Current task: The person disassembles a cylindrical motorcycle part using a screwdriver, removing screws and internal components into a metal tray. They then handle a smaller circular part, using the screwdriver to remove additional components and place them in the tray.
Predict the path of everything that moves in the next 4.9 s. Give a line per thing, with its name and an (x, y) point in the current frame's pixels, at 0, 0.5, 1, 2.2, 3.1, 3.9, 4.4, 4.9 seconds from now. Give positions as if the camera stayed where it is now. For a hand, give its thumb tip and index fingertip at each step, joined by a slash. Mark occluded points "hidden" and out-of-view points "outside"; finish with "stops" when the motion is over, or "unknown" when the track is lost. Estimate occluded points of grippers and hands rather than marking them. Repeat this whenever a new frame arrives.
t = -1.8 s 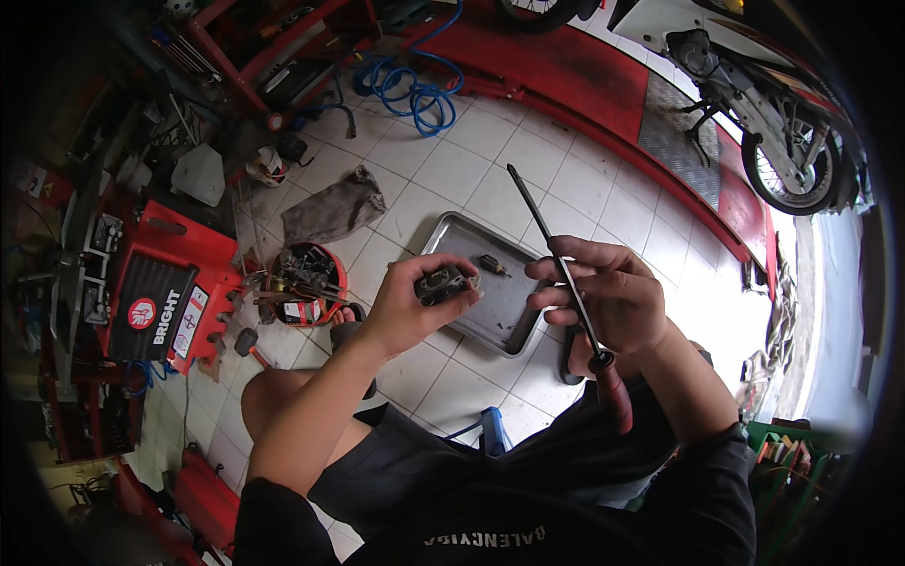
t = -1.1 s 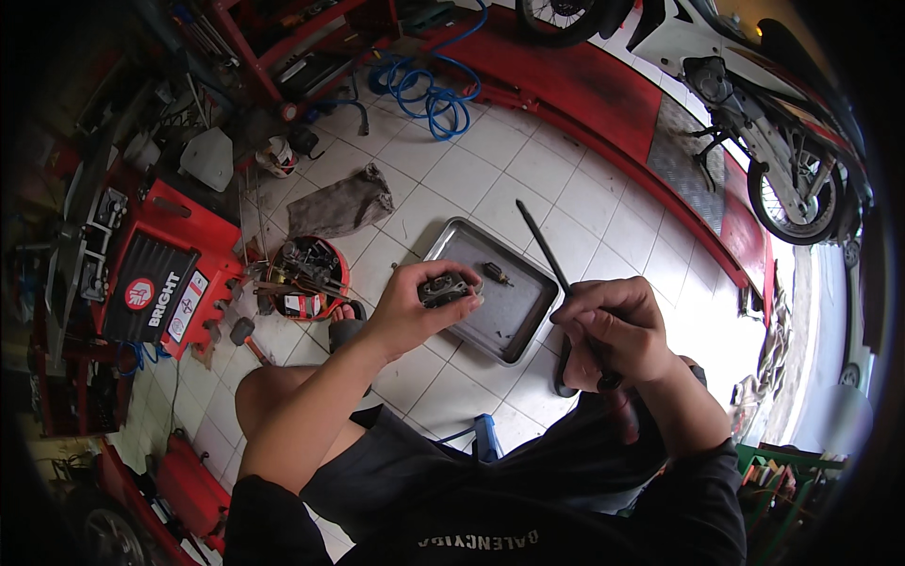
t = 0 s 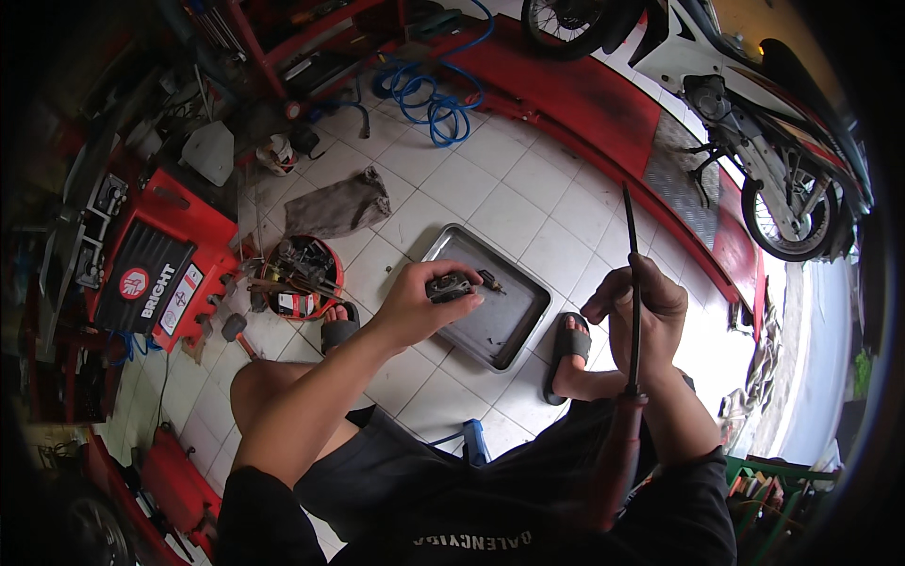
long screwdriver with red and black handle: (633, 368) (646, 332) (664, 302) (629, 329) (631, 322) (628, 316) (623, 295) (626, 303)
round metal motor end cap: (448, 289) (469, 331) (469, 326) (476, 327) (483, 338) (478, 344) (476, 343) (475, 335)
left hand: (479, 301)/(481, 284) (494, 335)/(495, 321) (491, 327)/(494, 314) (491, 329)/(488, 316) (502, 340)/(495, 333) (504, 342)/(496, 340) (503, 340)/(493, 340) (503, 335)/(493, 333)
right hand: (617, 292)/(614, 266) (578, 331)/(570, 314) (586, 317)/(591, 279) (542, 332)/(534, 305) (552, 336)/(549, 299) (549, 334)/(552, 293) (562, 321)/(554, 293) (562, 324)/(556, 287)

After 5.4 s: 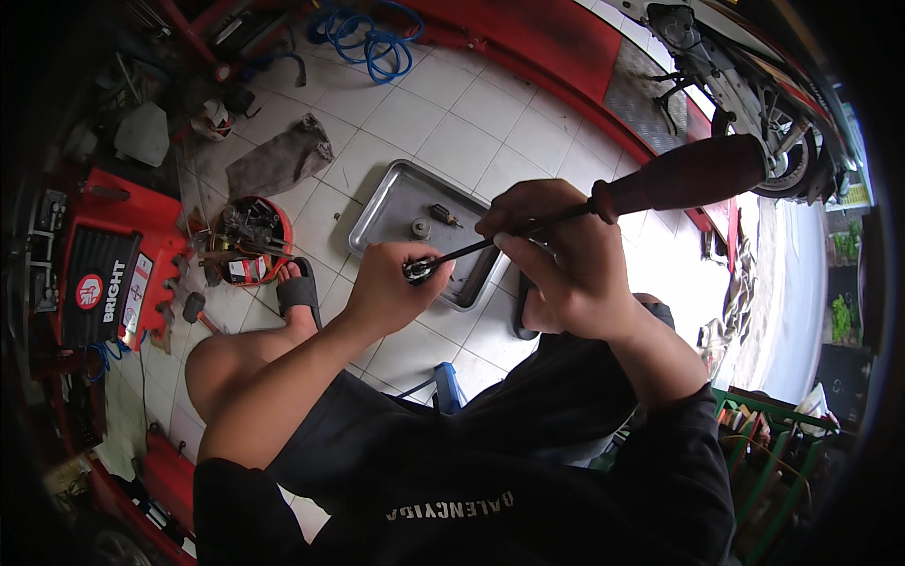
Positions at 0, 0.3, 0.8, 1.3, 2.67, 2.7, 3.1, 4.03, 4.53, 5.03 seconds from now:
long screwdriver with red and black handle: (583, 211) (583, 200) (614, 201) (560, 193) (593, 145) (602, 153) (599, 209) (559, 257) (571, 241) (543, 220)
round metal motor end cap: (419, 269) (421, 266) (421, 264) (419, 252) (365, 220) (367, 223) (393, 236) (396, 239) (403, 259) (429, 320)
left hand: (448, 266)/(441, 268) (451, 265)/(442, 263) (455, 261)/(447, 261) (443, 251)/(431, 248) (401, 217)/(397, 204) (403, 221)/(399, 207) (423, 239)/(419, 219) (420, 236)/(414, 230) (427, 264)/(421, 261) (455, 340)/(445, 324)
right hand: (508, 244)/(502, 205) (517, 228)/(509, 198) (543, 229)/(532, 177) (509, 215)/(502, 187) (542, 152)/(523, 141) (546, 163)/(528, 150) (530, 226)/(508, 209) (484, 256)/(470, 248) (499, 245)/(480, 252) (484, 275)/(471, 268)

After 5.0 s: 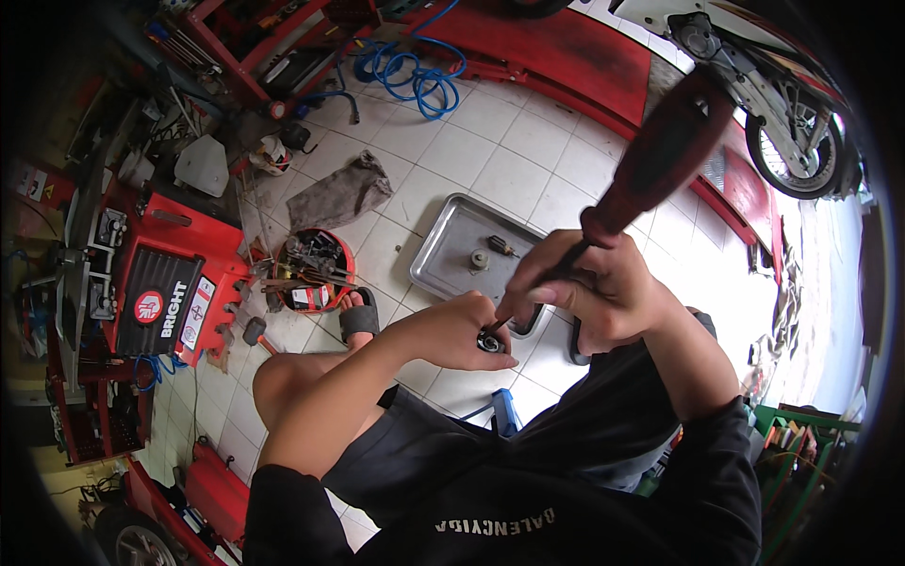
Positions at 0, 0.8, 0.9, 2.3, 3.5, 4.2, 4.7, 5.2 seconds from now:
long screwdriver with red and black handle: (585, 243) (636, 352) (665, 348) (530, 241) (527, 250) (589, 218) (590, 195) (600, 184)
round metal motor end cap: (489, 341) (488, 318) (490, 316) (372, 244) (377, 256) (493, 288) (498, 293) (479, 282)
left hand: (513, 359)/(503, 345) (506, 317)/(507, 309) (506, 316)/(506, 311) (391, 249)/(386, 233) (387, 267)/(386, 251) (512, 298)/(501, 285) (517, 301)/(504, 287) (507, 291)/(500, 279)
right hand: (538, 293)/(527, 287) (608, 452)/(581, 208) (651, 464)/(628, 225) (612, 264)/(604, 225) (595, 248)/(599, 217) (621, 187)/(624, 158) (574, 215)/(593, 168) (575, 210)/(588, 135)

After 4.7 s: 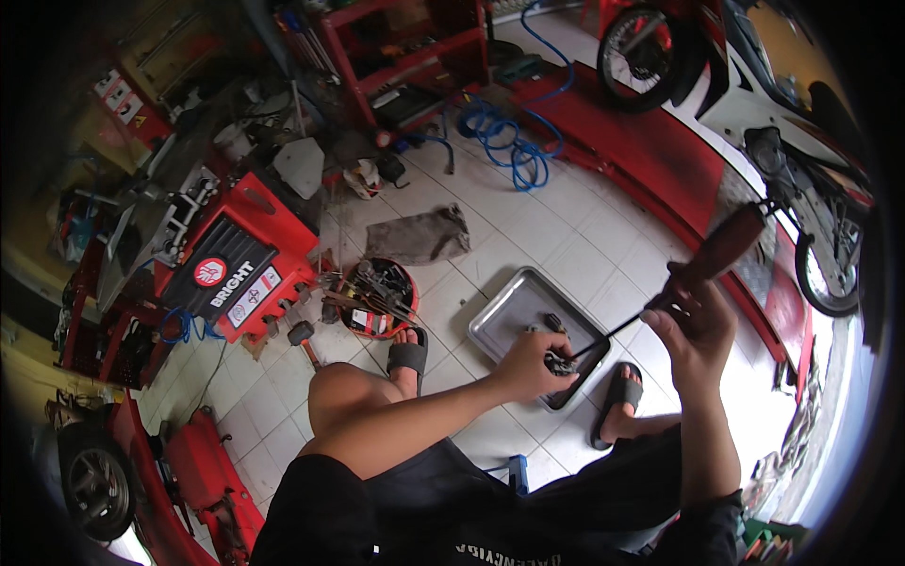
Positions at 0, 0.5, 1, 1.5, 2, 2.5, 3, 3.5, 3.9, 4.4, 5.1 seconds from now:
long screwdriver with red and black handle: (659, 299) (669, 292) (671, 306) (669, 293) (671, 286) (678, 309) (689, 321) (686, 314) (693, 303) (708, 298) (641, 284)
round metal motor end cap: (559, 364) (547, 351) (545, 350) (542, 347) (543, 346) (542, 343) (542, 344) (540, 345) (541, 342) (541, 335) (529, 325)
left hand: (573, 374)/(565, 360) (568, 364)/(565, 353) (563, 361)/(560, 350) (561, 361)/(560, 347) (566, 359)/(558, 348) (565, 355)/(557, 345) (563, 355)/(561, 344) (565, 358)/(556, 346) (563, 353)/(561, 343) (562, 348)/(558, 333) (554, 351)/(544, 296)
right hand: (645, 312)/(666, 277) (647, 308)/(669, 252) (643, 321)/(657, 267) (634, 318)/(646, 282) (639, 313)/(648, 280) (639, 322)/(646, 274) (630, 334)/(635, 282) (628, 337)/(638, 278) (635, 322)/(640, 270) (650, 306)/(654, 274) (608, 298)/(608, 281)

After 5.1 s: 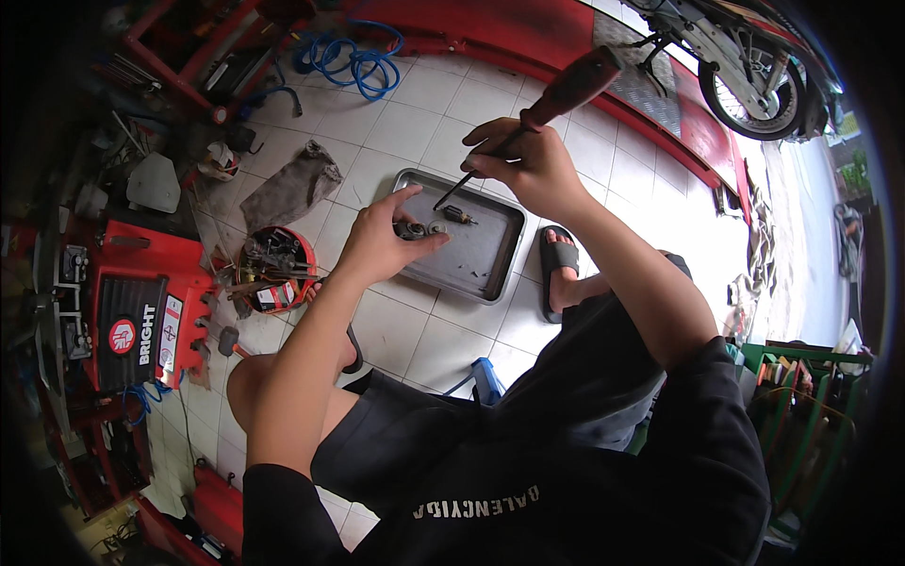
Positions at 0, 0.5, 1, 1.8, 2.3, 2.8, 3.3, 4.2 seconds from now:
long screwdriver with red and black handle: (515, 136) (498, 152) (540, 140) (564, 147) (589, 146) (552, 118) (535, 170) (538, 161)
round metal motor end cap: (409, 228) (431, 228) (451, 271) hidden hidden (465, 216) (311, 157) (286, 155)
left hand: (446, 246)/(414, 191) (460, 238)/(448, 217) (475, 264)/(463, 246) (477, 285)/(471, 276) (488, 280)/(488, 273) (478, 222)/(473, 204) (267, 153)/(304, 120) (331, 166)/(272, 118)
right hand: (479, 164)/(473, 146) (472, 179)/(467, 161) (510, 159)/(509, 145) (530, 165)/(527, 152) (546, 164)/(544, 155) (518, 128)/(515, 114) (510, 179)/(508, 165) (497, 172)/(493, 161)

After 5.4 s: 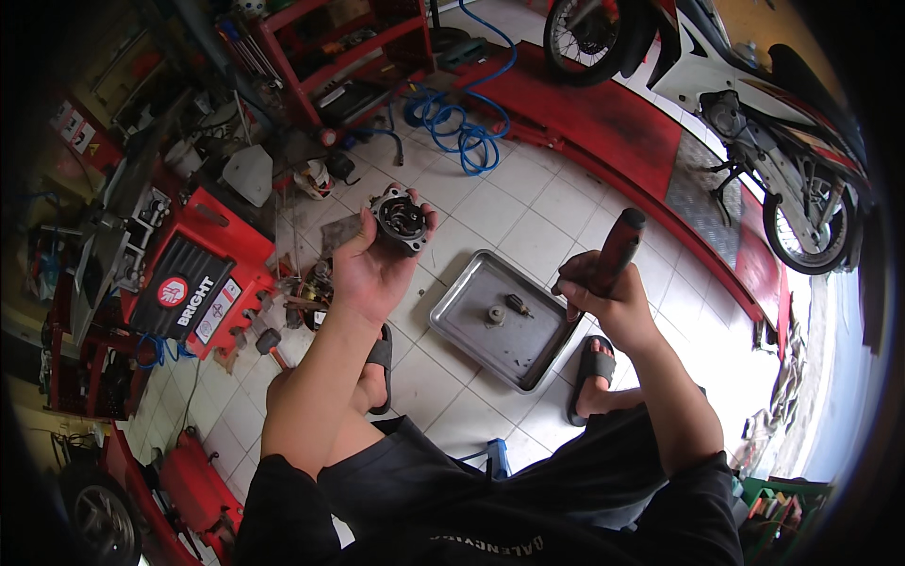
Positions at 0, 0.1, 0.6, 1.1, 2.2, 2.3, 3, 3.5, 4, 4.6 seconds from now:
long screwdriver with red and black handle: (597, 287) (596, 285) (563, 294) (561, 355) (567, 350) (569, 347) (565, 341) (573, 326) (570, 346) (567, 318)
round metal motor end cap: (400, 221) (404, 221) (418, 257) (429, 260) (458, 261) (464, 261) (448, 300) (467, 335) (474, 338) (446, 312)
left hand: (357, 207)/(396, 188) (364, 206)/(399, 188) (410, 224)/(417, 229) (423, 229)/(430, 228) (473, 241)/(472, 234) (480, 241)/(478, 233) (468, 299)/(456, 296) (483, 337)/(468, 338) (491, 348)/(474, 333) (467, 316)/(457, 301)
right hand: (564, 289)/(565, 272) (564, 290)/(565, 273) (545, 312)/(554, 302) (567, 363)/(566, 350) (580, 357)/(564, 345) (580, 355)/(563, 343) (557, 366)/(543, 341) (560, 351)/(542, 333) (565, 364)/(557, 345) (584, 296)/(555, 292)

